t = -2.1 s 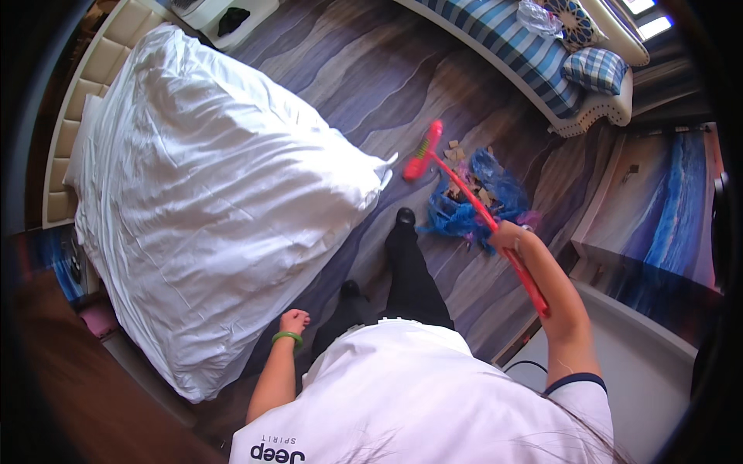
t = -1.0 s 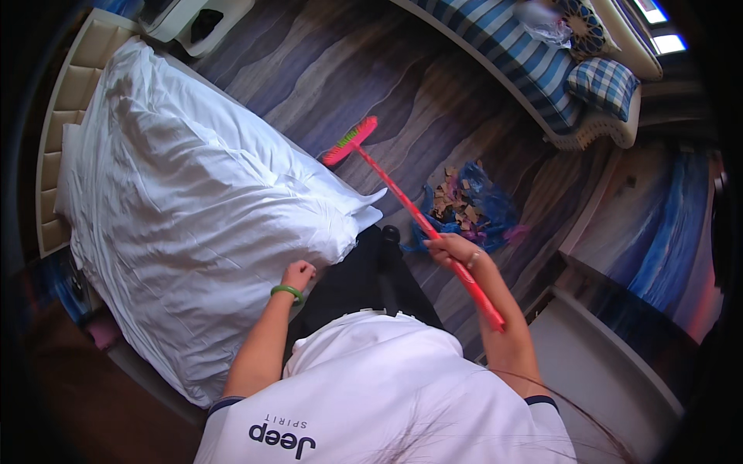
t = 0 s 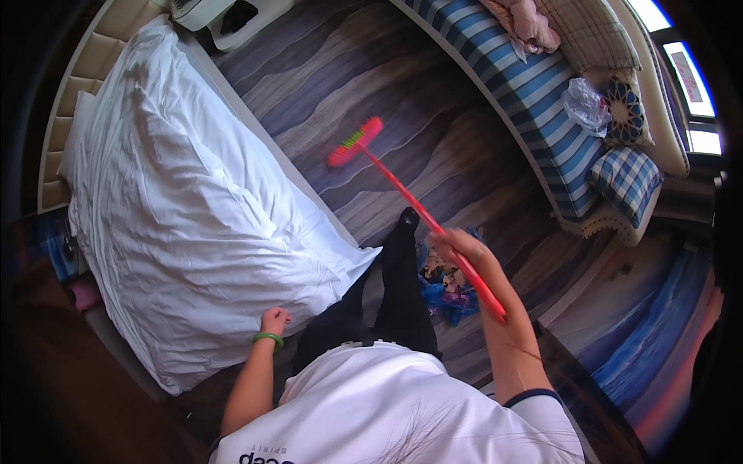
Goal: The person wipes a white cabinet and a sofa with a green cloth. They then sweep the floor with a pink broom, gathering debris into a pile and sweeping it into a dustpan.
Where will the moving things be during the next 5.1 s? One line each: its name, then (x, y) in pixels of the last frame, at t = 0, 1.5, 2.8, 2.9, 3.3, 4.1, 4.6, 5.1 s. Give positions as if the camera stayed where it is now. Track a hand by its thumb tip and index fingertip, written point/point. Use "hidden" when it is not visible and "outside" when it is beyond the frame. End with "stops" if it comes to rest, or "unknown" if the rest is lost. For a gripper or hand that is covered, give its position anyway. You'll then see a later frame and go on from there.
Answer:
pink broom: (418, 208) (357, 84) (298, 34) (296, 22) (414, 86) (478, 184) (458, 105) (461, 74)
left hand: (288, 309)/(290, 313) (281, 156)/(283, 161) (263, 165)/(265, 171) (255, 186)/(257, 193) (279, 195)/(279, 202) (331, 138)/(329, 142) (335, 102)/(334, 107) (282, 106)/(280, 112)
right hand: (435, 236)/(447, 248) (400, 124)/(407, 126) (321, 37)/(317, 44) (306, 26)/(304, 31) (449, 112)/(439, 117) (487, 229)/(478, 224) (467, 149)/(461, 149) (465, 93)/(465, 99)

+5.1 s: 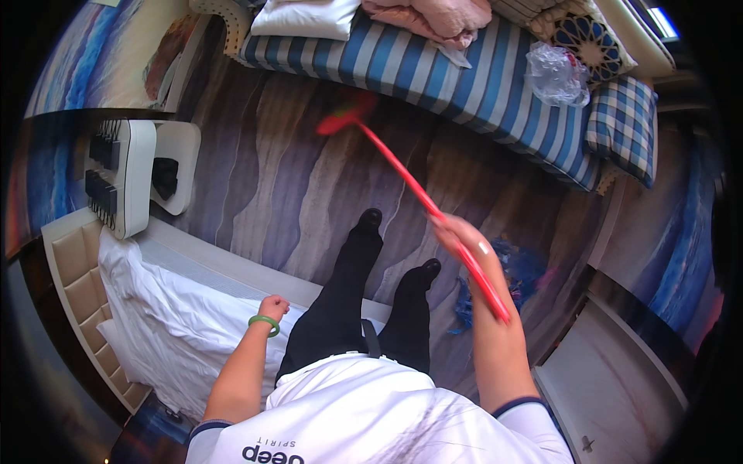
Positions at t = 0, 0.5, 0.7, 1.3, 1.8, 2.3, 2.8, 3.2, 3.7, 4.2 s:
pink broom: (420, 194) (511, 300) (508, 284) (509, 316) (525, 269) (538, 274) (570, 318) (571, 315) (602, 286) (586, 339)
left hand: (286, 301)/(288, 305) (353, 275)/(353, 278) (350, 296)/(345, 296) (436, 282)/(429, 279) (380, 231)/(372, 232) (441, 233)/(433, 233) (476, 252)/(468, 253) (537, 234)/(529, 233) (527, 193)/(520, 186) (608, 192)/(604, 193)
right hand: (437, 221)/(439, 229) (510, 344)/(505, 334) (507, 307)/(507, 307) (499, 357)/(494, 347) (521, 303)/(516, 297) (529, 306)/(526, 300) (560, 350)/(556, 342) (562, 339)/(559, 338) (595, 302)/(592, 298) (582, 347)/(577, 348)

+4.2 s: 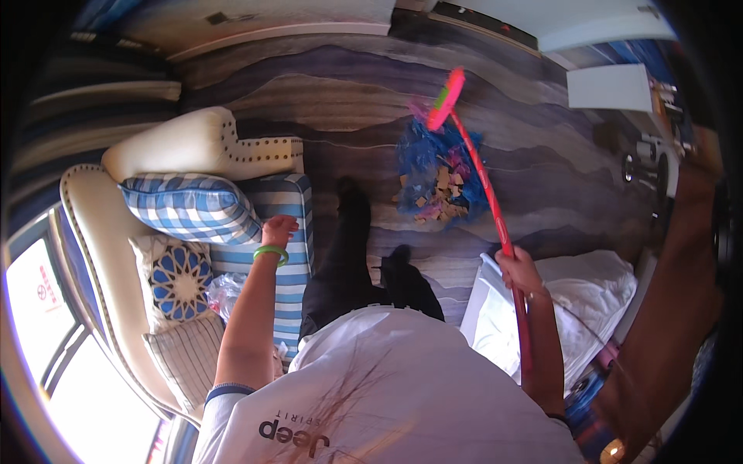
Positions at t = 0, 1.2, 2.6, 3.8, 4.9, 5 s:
pink broom: (495, 209) (467, 348) (497, 335) (535, 328) (446, 385) (447, 388)
pile of cardboard scraps and plastic litter: (439, 181) (429, 263) (440, 290) (460, 326) (431, 368) (426, 370)
crumpled blue plastic bag: hidden (445, 260) (395, 263) stops
pink plastic scrap: hidden (410, 266) (347, 292) stops
left hand: (291, 221)/(295, 222) (343, 337)/(342, 337) (369, 396)/(367, 395) (409, 402)/(408, 401) (371, 408)/(372, 407) (371, 408)/(372, 407)
right hand: (497, 257)/(499, 255) (460, 394)/(464, 389) (494, 351)/(498, 352) (533, 344)/(536, 344) (459, 407)/(462, 402) (459, 407)/(462, 402)

